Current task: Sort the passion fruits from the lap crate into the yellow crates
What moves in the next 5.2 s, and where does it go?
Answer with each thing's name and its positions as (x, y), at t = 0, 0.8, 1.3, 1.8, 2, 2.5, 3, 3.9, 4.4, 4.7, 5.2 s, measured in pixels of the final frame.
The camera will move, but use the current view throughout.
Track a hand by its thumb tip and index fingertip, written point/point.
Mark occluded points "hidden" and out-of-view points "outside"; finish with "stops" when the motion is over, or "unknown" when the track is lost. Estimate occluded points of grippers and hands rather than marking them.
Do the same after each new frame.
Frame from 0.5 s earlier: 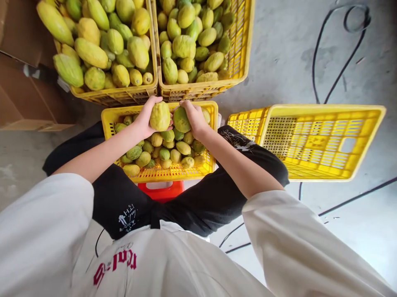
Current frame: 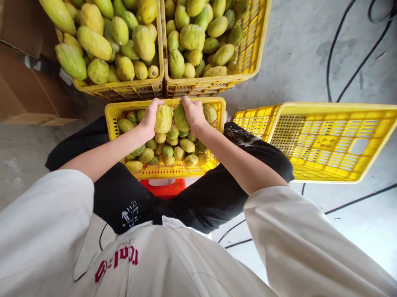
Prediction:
wrinkled yellow fruit: (163, 119) (160, 118) (163, 114) (168, 117) (167, 116) (158, 112) (161, 117) (165, 98) (164, 105) (163, 102) (163, 99)
green and yellow fruit: hidden (179, 116) (183, 114) (187, 115) (187, 114) (179, 116) (180, 118) (187, 92) (187, 104) (185, 103) (190, 100)
left hand: (165, 97)/(174, 104) (158, 104)/(164, 106) (160, 98)/(169, 103) (178, 106)/(177, 109) (176, 110)/(175, 106) (164, 103)/(165, 104) (162, 106)/(167, 108) (162, 86)/(168, 86) (175, 103)/(171, 93) (166, 90)/(170, 89) (172, 93)/(169, 86)

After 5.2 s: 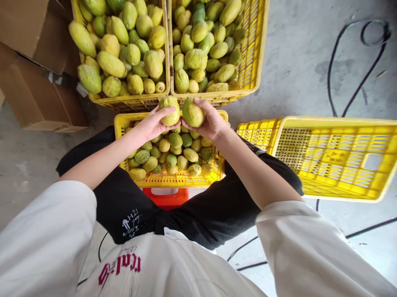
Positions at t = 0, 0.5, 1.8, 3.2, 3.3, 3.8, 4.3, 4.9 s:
left hand: (178, 106)/(175, 100) (166, 101)/(172, 101) (172, 97)/(176, 106) (174, 100)/(168, 100) (175, 100)/(168, 100) (171, 98)/(171, 104) (173, 98)/(168, 98) (174, 91)/(174, 106)
right hand: (187, 96)/(189, 100) (188, 96)/(184, 102) (194, 92)/(188, 99) (193, 96)/(191, 101) (195, 95)/(193, 100) (186, 97)/(188, 105) (185, 95)/(186, 98) (180, 102)/(179, 105)

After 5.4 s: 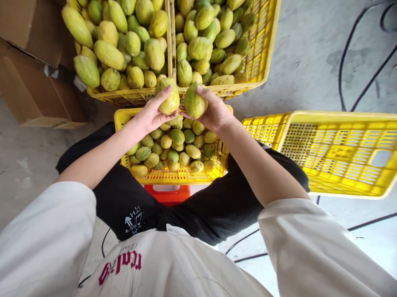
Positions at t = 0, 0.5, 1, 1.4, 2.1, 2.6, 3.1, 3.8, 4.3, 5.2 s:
wrinkled yellow fruit: (167, 97) (168, 100) (167, 99) (167, 104) (165, 98) (168, 102) (167, 101) (170, 104) (168, 104) (170, 108)
green and yellow fruit: (196, 101) (192, 105) (193, 100) (193, 106) (192, 100) (194, 103) (192, 101) (193, 104) (190, 107) (193, 104)
left hand: (170, 85)/(175, 89) (171, 87)/(175, 96) (159, 82)/(172, 87) (169, 92)/(174, 94) (158, 86)/(168, 87) (162, 93)/(170, 90) (155, 87)/(170, 90) (162, 92)/(171, 89) (170, 95)/(176, 94) (165, 100)/(174, 93)
right hand: (187, 81)/(188, 90) (182, 82)/(181, 97) (195, 79)/(192, 89) (185, 89)/(187, 96) (195, 88)/(191, 92) (186, 88)/(188, 95) (195, 84)/(186, 90) (188, 87)/(189, 94) (184, 89)/(186, 95) (193, 90)/(192, 91)

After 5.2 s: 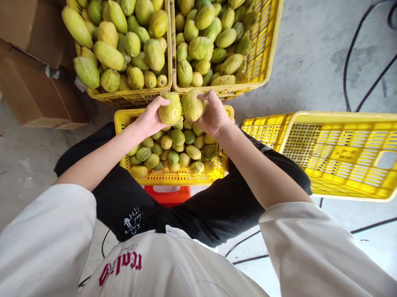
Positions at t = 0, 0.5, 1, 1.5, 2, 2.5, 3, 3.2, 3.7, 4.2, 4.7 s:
wrinkled yellow fruit: (170, 109) (167, 106) (169, 98) (168, 106) (167, 100) (171, 107) (166, 106) (168, 103) (168, 107) (169, 97) (168, 110)
green and yellow fruit: (194, 106) (193, 106) (195, 97) (195, 105) (194, 100) (194, 106) (191, 104) (195, 104) (193, 106) (193, 101) (190, 112)
left hand: (165, 101)/(174, 94) (166, 94)/(173, 94) (162, 87)/(170, 85) (166, 96)/(171, 95) (159, 90)/(168, 90) (169, 97)/(176, 93) (162, 90)/(171, 94) (160, 90)/(171, 93) (166, 96)/(173, 97) (159, 88)/(168, 89) (175, 100)/(174, 101)
right hand: (193, 91)/(192, 92) (184, 88)/(186, 96) (198, 78)/(195, 87) (185, 88)/(190, 94) (197, 76)/(195, 91) (186, 90)/(190, 94) (191, 86)/(185, 94) (190, 92)/(187, 94) (185, 93)/(186, 96) (191, 86)/(191, 91) (181, 108)/(184, 102)

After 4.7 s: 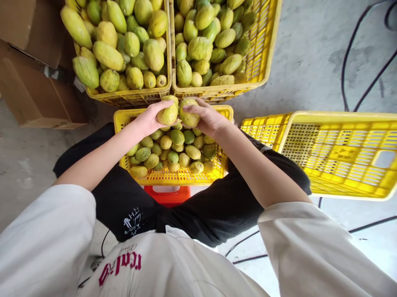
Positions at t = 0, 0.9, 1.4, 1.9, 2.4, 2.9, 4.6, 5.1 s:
wrinkled yellow fruit: (167, 111) (125, 58) stops
green and yellow fruit: (190, 112) (187, 120) (189, 120) (207, 59) (196, 80) stops
light green fruit: hidden (152, 122) (152, 122) (152, 122) (152, 122) (153, 125) (161, 127) (166, 153)
dull yellow oval fruit: hidden (173, 119) (173, 119) (173, 119) (173, 119) (173, 119) hidden (201, 140)
left hand: (174, 100)/(173, 101) (138, 74)/(121, 35) (157, 77)/(131, 50) (161, 114)/(163, 106) (142, 134)/(148, 116) (152, 134)/(154, 119) (169, 132)/(164, 112) (161, 125)/(175, 129)
right hand: (181, 108)/(184, 102) (178, 112)/(185, 110) (183, 111)/(187, 110) (211, 57)/(207, 66) (204, 85)/(207, 86) (185, 99)/(188, 99) unknown

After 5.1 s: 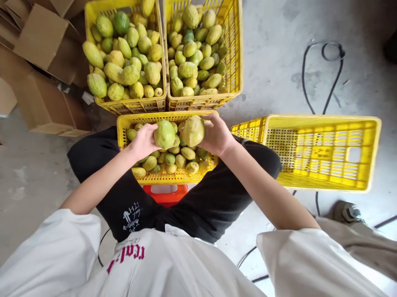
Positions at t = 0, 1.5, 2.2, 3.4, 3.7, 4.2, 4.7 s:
left hand: (160, 122)/(171, 127) (168, 119)/(177, 120) (172, 122)/(177, 122) (168, 120)/(168, 115) (161, 118)/(169, 111) (174, 118)/(177, 119) (170, 118)/(173, 118)
right hand: (192, 104)/(186, 118) (193, 119)/(187, 124) (182, 124)/(181, 123) (186, 120)/(187, 116) (191, 114)/(190, 118) (181, 121)/(184, 122) (187, 112)/(181, 118)

